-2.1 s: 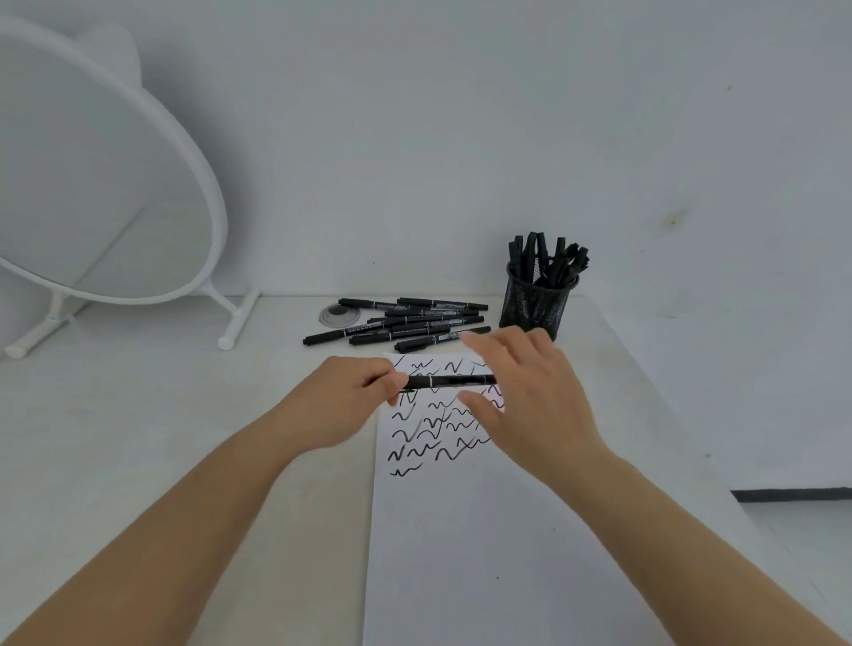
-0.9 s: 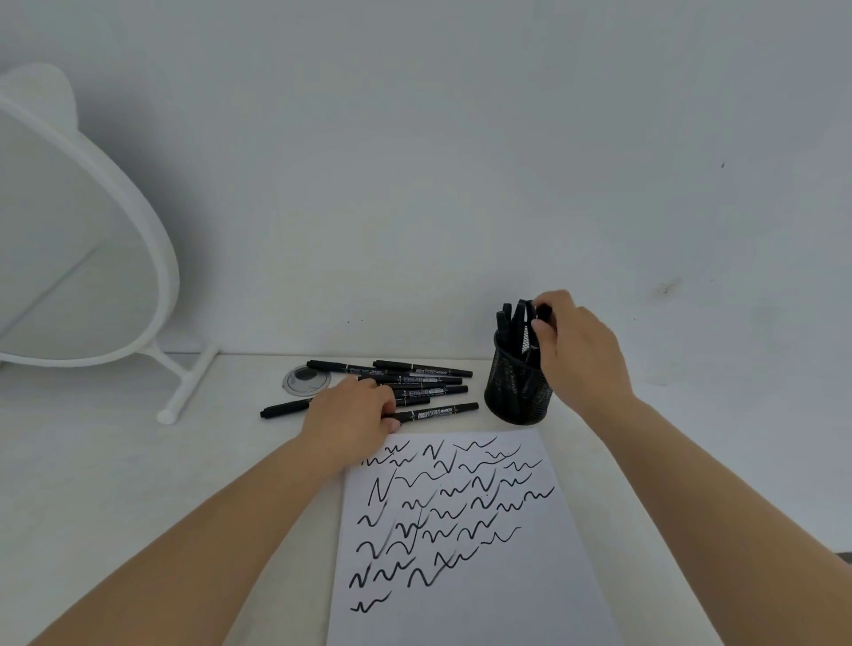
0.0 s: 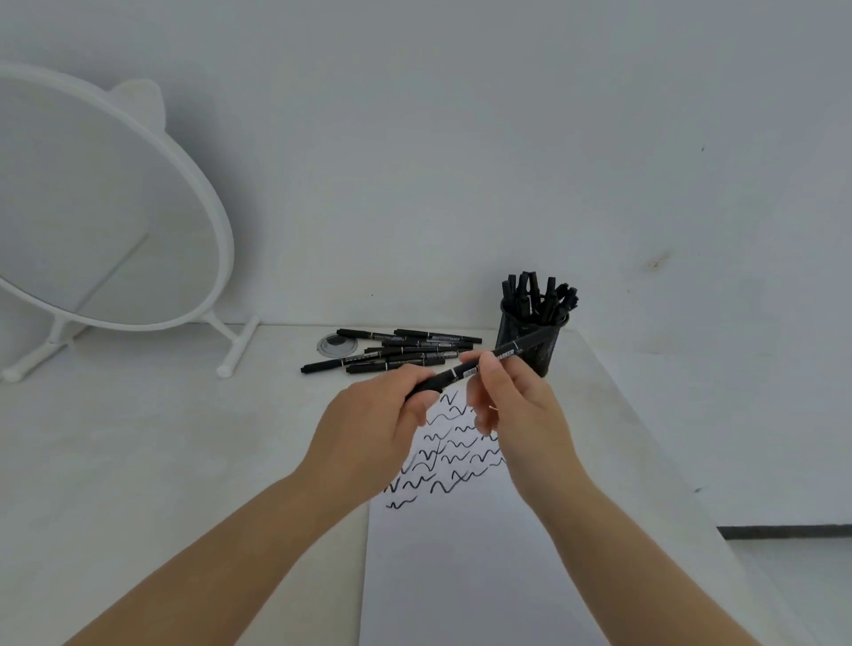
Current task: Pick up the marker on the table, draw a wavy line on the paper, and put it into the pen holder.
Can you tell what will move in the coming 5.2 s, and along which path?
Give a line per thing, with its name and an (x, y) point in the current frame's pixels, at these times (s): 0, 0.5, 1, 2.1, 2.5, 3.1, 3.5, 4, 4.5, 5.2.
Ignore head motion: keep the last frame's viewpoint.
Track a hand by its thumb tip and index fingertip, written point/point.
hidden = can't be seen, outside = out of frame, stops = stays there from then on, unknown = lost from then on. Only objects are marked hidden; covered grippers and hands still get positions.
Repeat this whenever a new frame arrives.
black marker: (479, 362) (579, 418) (483, 447) (501, 474) (510, 460) (473, 474) (456, 480) (458, 485) (456, 479) (454, 399)
left hand: (435, 384)/(445, 382) (389, 473)/(380, 489) (355, 428)/(367, 451) (378, 466)/(392, 483) (396, 485)/(403, 481) (409, 498)/(418, 499) (413, 492)/(416, 490) (415, 496)/(401, 530) (412, 488)/(411, 512) (440, 399)/(432, 389)
right hand: (479, 353)/(454, 364) (578, 390)/(555, 413) (457, 444)/(457, 459) (471, 478)/(475, 485) (483, 454)/(482, 460) (474, 471)/(474, 469) (462, 477)/(451, 478) (463, 475)/(452, 480) (462, 475)/(447, 476) (442, 400)/(438, 393)

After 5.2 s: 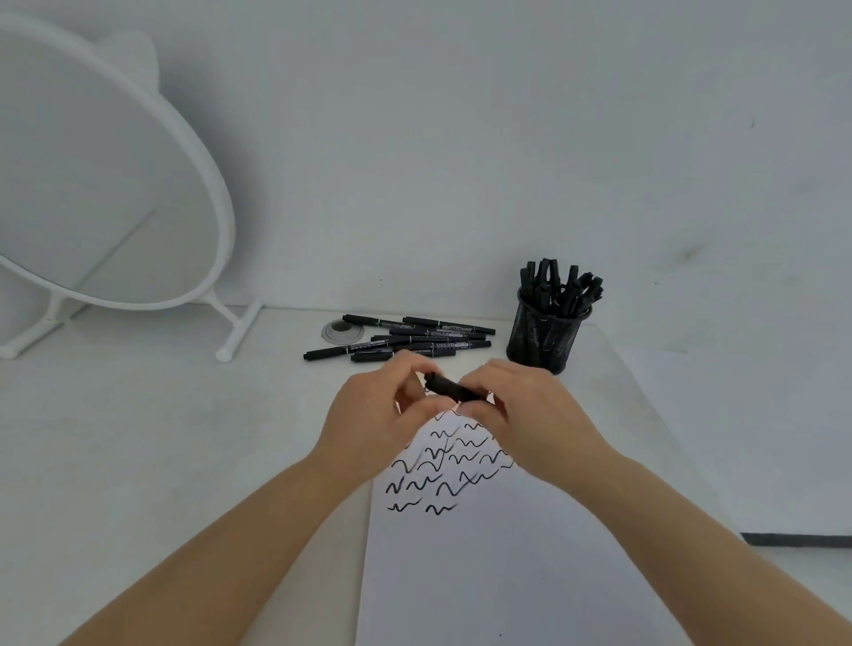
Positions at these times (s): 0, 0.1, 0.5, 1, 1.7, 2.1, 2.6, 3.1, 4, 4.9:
black marker: (466, 396) (499, 343) (597, 257) (565, 284) hidden hidden hidden hidden hidden hidden
black marker: (403, 354) (403, 354) (405, 355) (408, 361) (413, 334) (514, 371) (688, 376) (550, 471) (548, 443) (486, 469)
left hand: (450, 395)/(442, 384) (414, 365)/(411, 353) (362, 361)/(362, 348) (375, 359)/(375, 353) (360, 345)/(362, 342) (448, 385)/(451, 384) (383, 431)/(391, 474) (404, 455)/(422, 474) (416, 475)/(425, 478) (430, 488)/(440, 485)
right hand: (453, 396)/(449, 388) (488, 348)/(490, 346) (599, 246)/(622, 215) (570, 268)/(570, 235) (567, 290)/(558, 270) (508, 374)/(485, 405) (667, 359)/(645, 384) (514, 473)/(515, 481) (540, 428)/(530, 436) (488, 463)/(481, 469)

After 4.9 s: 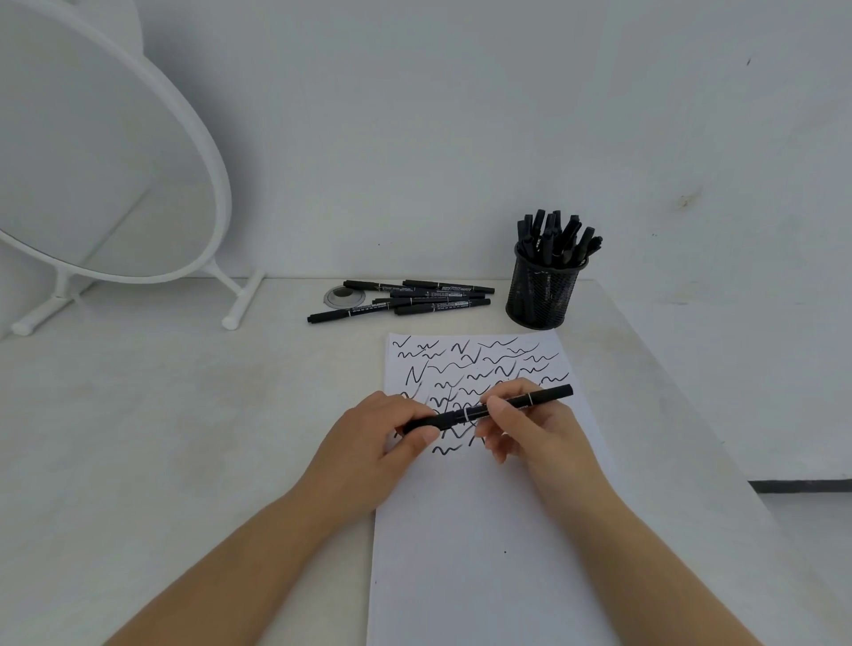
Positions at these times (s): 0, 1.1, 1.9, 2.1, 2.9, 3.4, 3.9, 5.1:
black marker: (487, 409) (493, 407) (461, 356) (508, 283) (558, 243) hidden hidden hidden
black marker: (354, 312) (354, 312) (354, 312) (354, 312) (366, 315) (366, 315) (451, 294) (598, 402)
left hand: (435, 428)/(445, 427) (432, 413)/(443, 440) (444, 354)/(434, 353) (386, 319)/(381, 304) (331, 318)/(325, 307) (330, 311)/(328, 315) (394, 315)/(410, 333) (458, 413)/(447, 436)
right hand: (489, 401)/(482, 407) (489, 397)/(481, 406) (443, 372)/(446, 359) (496, 264)/(500, 245) (560, 232)/(566, 197) (552, 258)/(556, 227) (464, 319)/(450, 318) (555, 398)/(560, 409)

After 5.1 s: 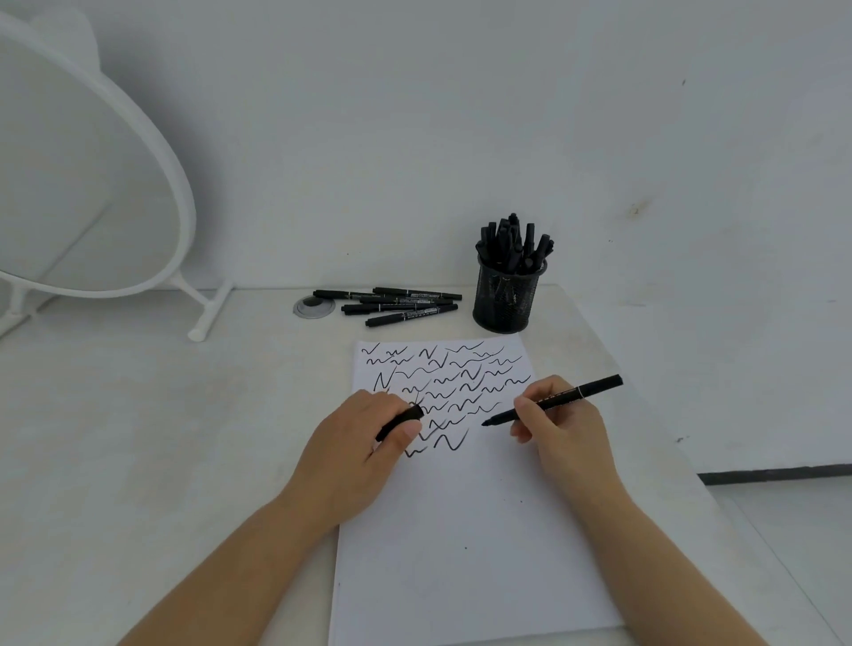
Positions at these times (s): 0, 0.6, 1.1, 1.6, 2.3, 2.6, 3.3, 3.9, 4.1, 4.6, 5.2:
black marker: (552, 401) (568, 390) (496, 376) (491, 389) (454, 402) (452, 403) (437, 401) (545, 271) (587, 229) (558, 225) (517, 261)
left hand: (420, 416)/(409, 439) (413, 422)/(406, 436) (413, 425)/(417, 425) (418, 429)/(419, 433) (410, 414)/(407, 449) (408, 417)/(408, 454) (403, 392)/(397, 406) (395, 302)/(392, 312) (386, 303)/(383, 299) (395, 315)/(394, 308) (371, 299)/(376, 298)
right hand: (515, 399)/(518, 408) (528, 384)/(530, 381) (495, 360)/(475, 370) (483, 378)/(487, 389) (449, 399)/(452, 406) (445, 401)/(446, 405) (438, 384)/(433, 401) (544, 257)/(540, 251) (593, 213)/(599, 208) (564, 218)/(580, 190) (534, 235)/(528, 226)

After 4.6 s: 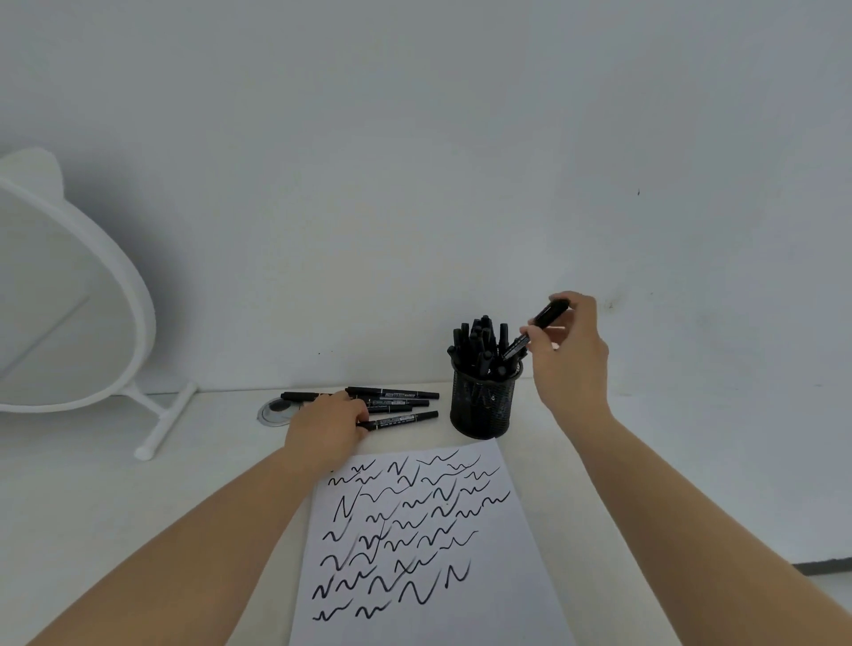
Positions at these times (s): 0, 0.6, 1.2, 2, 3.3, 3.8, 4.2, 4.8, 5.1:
black marker: (527, 336) (490, 368) hidden hidden hidden hidden hidden hidden hidden
black marker: (393, 421) (375, 404) (393, 434) (601, 462) (568, 489) (501, 462) (475, 498) (436, 535) (417, 548)
left hand: (366, 420)/(366, 411) (338, 407)/(344, 404) (357, 475)/(363, 477) (412, 596)/(385, 620) (378, 582)/(360, 619) (354, 561)/(338, 600) (354, 571)/(363, 571) (365, 581)/(368, 588) (359, 577)/(359, 598)
right hand: (534, 325)/(547, 299) (506, 340)/(501, 329) (445, 422)/(431, 436) (588, 443)/(565, 462) (537, 485)/(536, 486) (499, 450)/(474, 461) (480, 490)/(481, 501) (454, 509)/(459, 529) (428, 533)/(429, 545)

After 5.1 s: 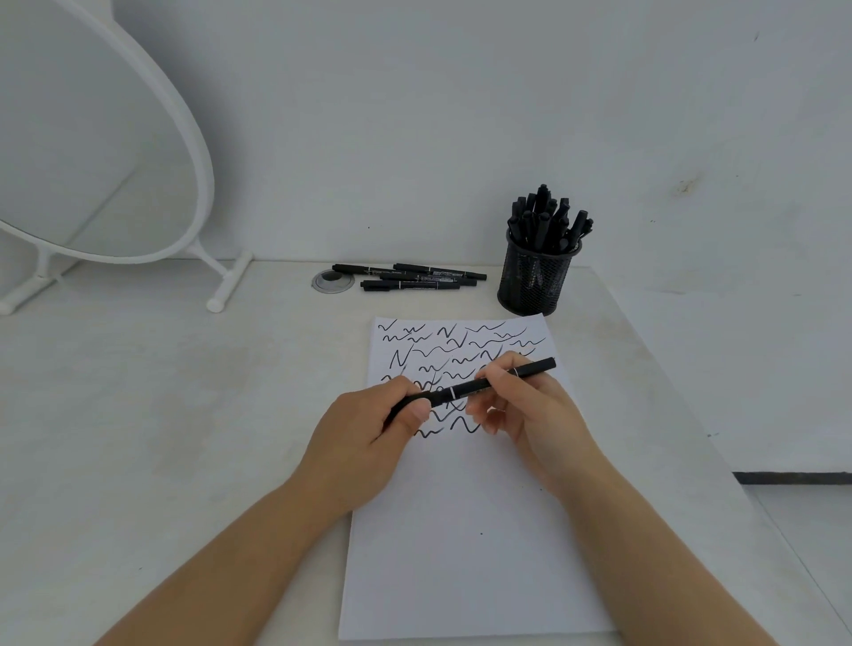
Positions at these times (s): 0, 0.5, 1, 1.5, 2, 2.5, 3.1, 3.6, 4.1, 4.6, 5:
black marker: (473, 386) (471, 387) (473, 380) (468, 378) (528, 293) (625, 199) (572, 213) hidden hidden hidden hidden
black marker: (410, 285) (410, 285) (410, 285) (410, 285) (410, 285) (416, 287) (410, 287) (404, 254) (553, 270) (615, 331) (606, 354)
left hand: (423, 400)/(420, 420) (422, 396)/(416, 431) (421, 388)/(422, 422) (442, 366)/(426, 392) (446, 284)/(429, 304) (386, 280)/(391, 275) (380, 289)/(378, 284) (379, 274)/(380, 267) (515, 290)/(489, 316) (446, 357)/(437, 382) (451, 385)/(441, 407)
right hand: (486, 373)/(485, 384) (479, 375)/(480, 388) (479, 371)/(481, 380) (460, 371)/(451, 356) (527, 306)/(512, 272) (615, 180)/(624, 170) (567, 212)/(582, 164) (565, 220)/(570, 186) (548, 239)/(521, 274) (589, 321)/(591, 336) (583, 349)/(583, 357)

